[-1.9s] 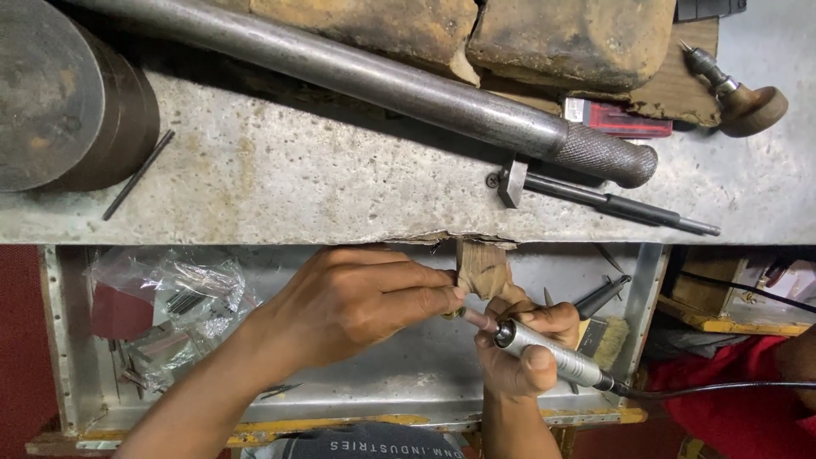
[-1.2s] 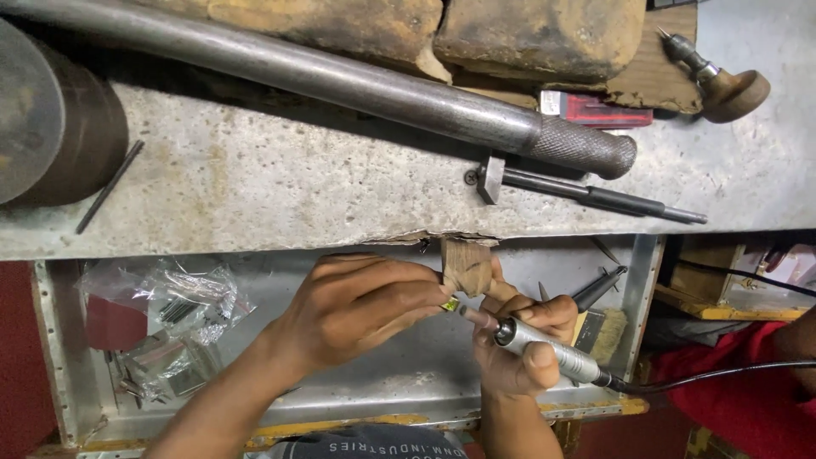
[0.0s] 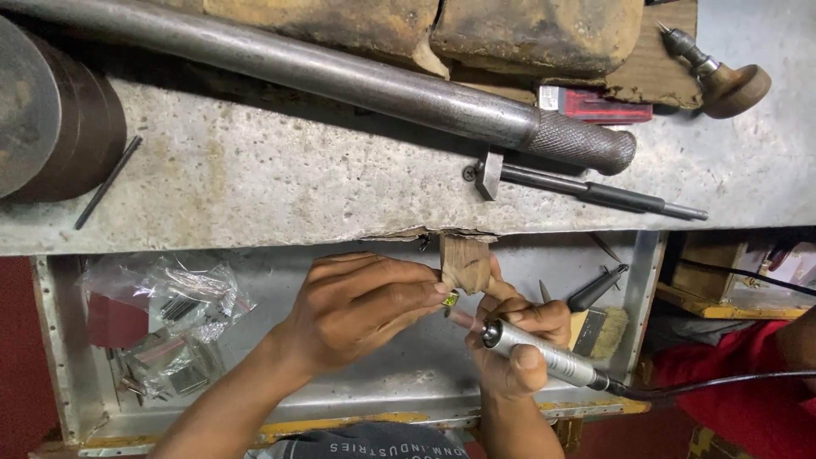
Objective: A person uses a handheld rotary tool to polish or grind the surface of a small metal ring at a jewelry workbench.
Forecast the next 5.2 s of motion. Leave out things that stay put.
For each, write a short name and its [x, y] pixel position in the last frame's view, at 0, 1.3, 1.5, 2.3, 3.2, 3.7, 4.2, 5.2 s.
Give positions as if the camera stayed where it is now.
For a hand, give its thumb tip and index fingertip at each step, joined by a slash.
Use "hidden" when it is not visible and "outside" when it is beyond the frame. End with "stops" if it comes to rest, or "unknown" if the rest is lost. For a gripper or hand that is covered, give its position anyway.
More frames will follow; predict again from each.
small gold ring: [450, 300] [424, 302] [431, 311] [444, 298] stops
silver corded rotary tool: [533, 352] [534, 376] [538, 372] [530, 361] stops
left hand: [445, 305]/[435, 292] [424, 323]/[433, 298] [435, 338]/[420, 257] [439, 309]/[437, 285] [444, 307]/[429, 296] stops
right hand: [523, 350]/[521, 330] [528, 381]/[527, 344] [533, 374]/[530, 339] [519, 365]/[519, 333] stops

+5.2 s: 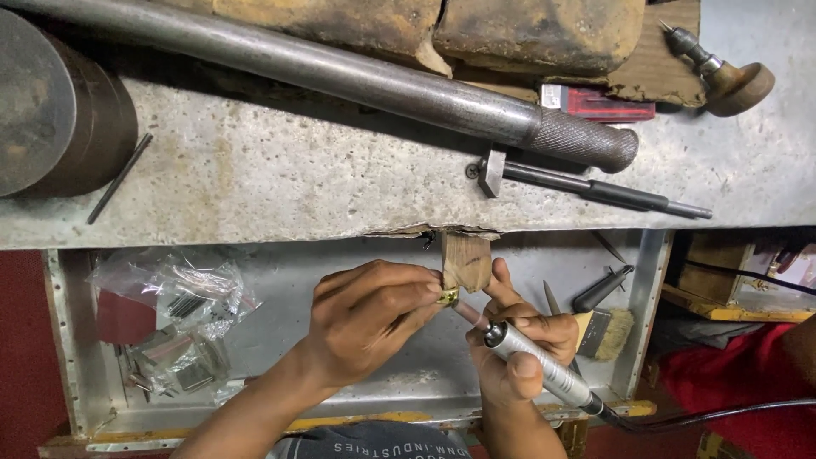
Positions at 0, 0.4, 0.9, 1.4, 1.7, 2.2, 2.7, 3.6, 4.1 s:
silver corded rotary tool: [532, 361] [532, 359] [535, 353] [536, 352] [535, 354] [535, 351] [540, 347] stops
left hand: [446, 302]/[434, 295] [447, 302]/[432, 295] [440, 302]/[436, 284] [441, 304]/[434, 283] [441, 303]/[437, 285] [440, 303]/[436, 282] [428, 308]/[435, 282] stops
right hand: [523, 363]/[525, 334] [526, 360]/[522, 331] [527, 356]/[528, 330] [530, 354]/[524, 326] [530, 357]/[526, 331] [529, 355]/[524, 329] [528, 346]/[528, 324] stops

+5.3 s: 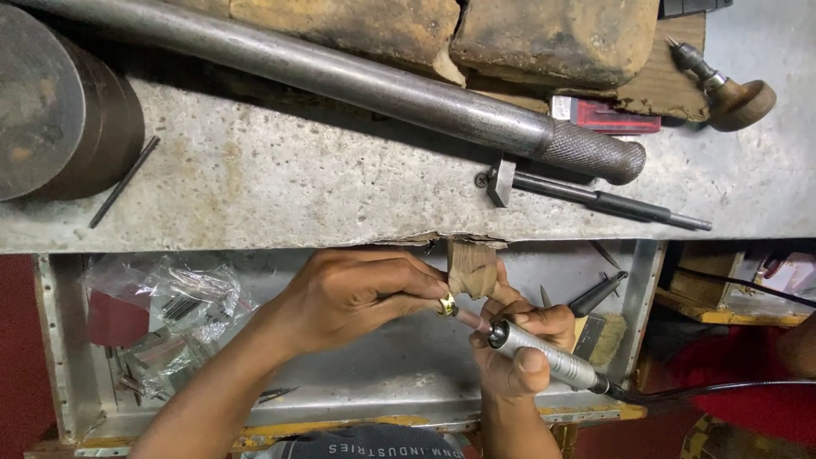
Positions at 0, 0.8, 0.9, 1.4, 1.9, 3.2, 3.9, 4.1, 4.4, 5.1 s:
silver corded rotary tool: [537, 352] [538, 353] [537, 353] [540, 355] [548, 367] [519, 372] stops
left hand: [431, 316]/[443, 292] [430, 317]/[442, 292] [430, 316]/[443, 292] [433, 313]/[439, 291] [441, 314]/[441, 290] [438, 298]/[439, 287] [445, 303]/[442, 291] [445, 302]/[442, 293] [445, 302]/[442, 293] [442, 295]/[444, 292]
right hand: [527, 355]/[528, 332] [530, 357]/[525, 331] [531, 357]/[528, 331] [532, 361]/[526, 334] [542, 373]/[536, 336] [512, 374]/[512, 343] stops

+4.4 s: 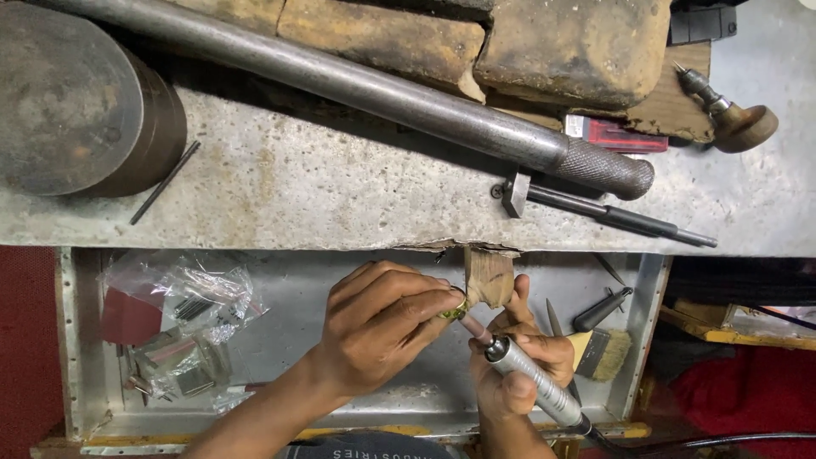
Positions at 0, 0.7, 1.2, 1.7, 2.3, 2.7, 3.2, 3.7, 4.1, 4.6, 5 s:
silver corded rotary tool: [528, 376] [528, 376] [531, 377] [530, 375] [529, 373] [528, 374] [528, 372] [527, 372] [528, 372] [541, 389] [539, 379]
left hand: [458, 307]/[456, 297] [455, 300]/[458, 295] [462, 305]/[456, 295] [460, 304]/[454, 295] [459, 301]/[456, 295] [459, 299]/[453, 295] [458, 299]/[453, 291] [462, 303]/[453, 291] [463, 305]/[454, 290] [470, 339]/[457, 297] [458, 321]/[459, 293]
right hand: [523, 382]/[520, 347] [522, 379]/[520, 347] [523, 384]/[522, 350] [523, 380]/[521, 347] [525, 380]/[520, 348] [520, 380]/[515, 350] [520, 381]/[517, 346] [519, 378]/[515, 348] [521, 382]/[513, 342] [530, 391]/[541, 358] [530, 385]/[533, 351]

